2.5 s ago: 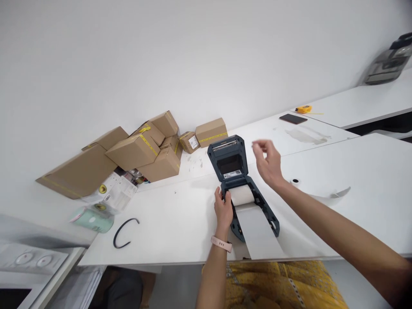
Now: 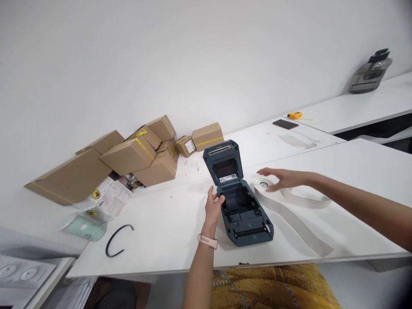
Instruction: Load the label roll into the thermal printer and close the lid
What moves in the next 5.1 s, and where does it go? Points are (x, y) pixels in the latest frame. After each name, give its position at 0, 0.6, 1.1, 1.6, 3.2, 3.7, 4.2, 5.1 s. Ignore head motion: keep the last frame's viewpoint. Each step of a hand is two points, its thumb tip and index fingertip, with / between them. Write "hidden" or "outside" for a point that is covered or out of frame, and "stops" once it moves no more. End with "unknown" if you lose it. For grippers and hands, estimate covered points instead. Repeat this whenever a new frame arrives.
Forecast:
small narrow white label roll: hidden hidden (243, 208) (240, 200) (239, 198) (238, 202) stops
left hand: (224, 193)/(213, 186) (224, 194)/(213, 186) (224, 195)/(213, 187) (225, 195)/(214, 187) (228, 197)/(219, 188) (240, 242)/(248, 230) (243, 246)/(252, 245) (245, 251)/(254, 251)

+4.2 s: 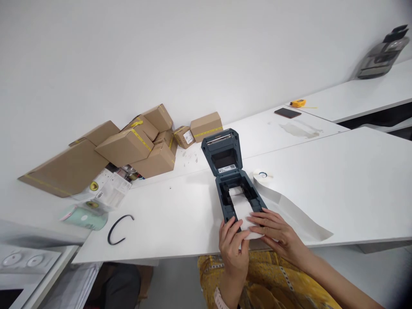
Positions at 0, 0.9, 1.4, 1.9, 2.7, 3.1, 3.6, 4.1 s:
left hand: (241, 235)/(250, 234) (243, 239)/(252, 239) (243, 241)/(252, 241) (243, 240)/(252, 241) (233, 213)/(220, 203) (233, 214)/(221, 205) (245, 235)/(258, 251) unknown
right hand: (259, 234)/(247, 230) (233, 137)/(226, 140) (255, 215)/(244, 209) (253, 210)/(249, 202) (254, 207)/(262, 191) (254, 207)/(260, 191) (273, 221)/(262, 204) (262, 218)/(250, 206)

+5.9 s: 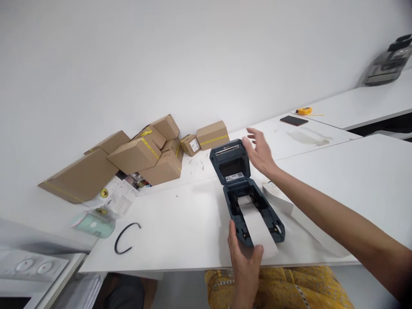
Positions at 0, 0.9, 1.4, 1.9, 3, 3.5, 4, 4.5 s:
large wide white label roll: (270, 187) (270, 187) (270, 187) (270, 187) hidden (242, 199) stops
small narrow white label roll: (245, 202) (244, 203) (301, 175) (298, 187) hidden hidden (298, 188) (298, 188)
left hand: (258, 244)/(233, 224) (229, 197)/(219, 185) (230, 196)/(221, 186) (230, 196)/(222, 187) (230, 196)/(221, 187) (231, 196)/(236, 192) (229, 195)/(234, 191) (229, 196)/(233, 189)
right hand: (244, 139)/(244, 133) (247, 204)/(241, 202) (298, 181)/(296, 176) (299, 193)/(294, 188) unknown

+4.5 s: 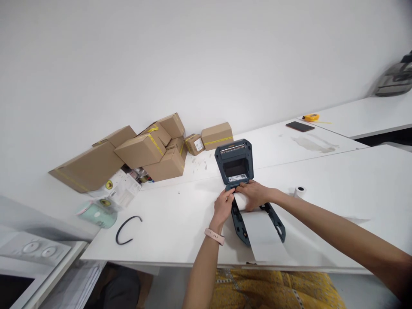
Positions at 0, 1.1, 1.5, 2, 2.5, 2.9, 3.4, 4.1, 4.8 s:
large wide white label roll: (243, 200) (253, 200) stops
left hand: (232, 195)/(236, 189) (240, 203)/(238, 196) (215, 204)/(212, 194) (243, 216)/(227, 205) (244, 221)/(225, 212) (244, 223)/(229, 212) (272, 247)/(281, 263) (275, 253)/(289, 281) (264, 246)/(230, 221)
right hand: (248, 211)/(236, 193) (254, 141)/(249, 135) (264, 160)/(249, 163) (272, 210)/(273, 190) (273, 216)/(271, 199) (274, 217)/(272, 199) (284, 232)/(265, 220) (282, 231)/(267, 220) (262, 227)/(254, 216)

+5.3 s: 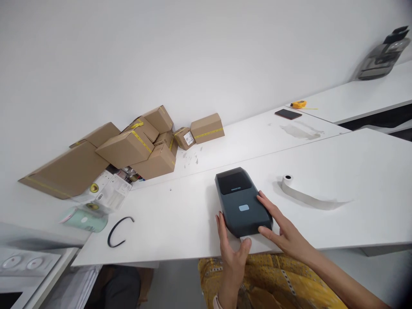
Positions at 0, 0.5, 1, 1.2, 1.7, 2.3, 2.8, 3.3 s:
large wide white label roll: (237, 197) (237, 197) (237, 197) (237, 197) (234, 193) (232, 195) (250, 184) (266, 180)
left hand: (244, 235)/(220, 214) (217, 206)/(210, 190) (223, 190)/(218, 184) (221, 189)/(218, 183) (220, 189)/(215, 181) stops
right hand: (259, 225)/(258, 197) (253, 186)/(243, 167) (223, 124)/(225, 138) (224, 124)/(224, 134) (236, 194)/(225, 184) (240, 203)/(222, 187) (263, 197)/(239, 179) (275, 189)/(260, 174)

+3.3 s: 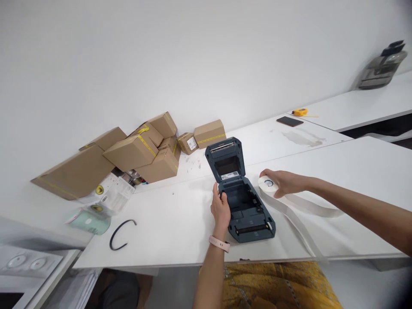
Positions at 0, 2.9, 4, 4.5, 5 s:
left hand: (222, 193)/(217, 184) (228, 192)/(220, 185) (247, 233)/(232, 217) (249, 234)/(232, 217) (252, 235)/(223, 219)
right hand: (278, 195)/(263, 180) (232, 199)/(229, 192) (264, 245)/(253, 241) (266, 252)/(256, 242) (234, 130)/(226, 134)

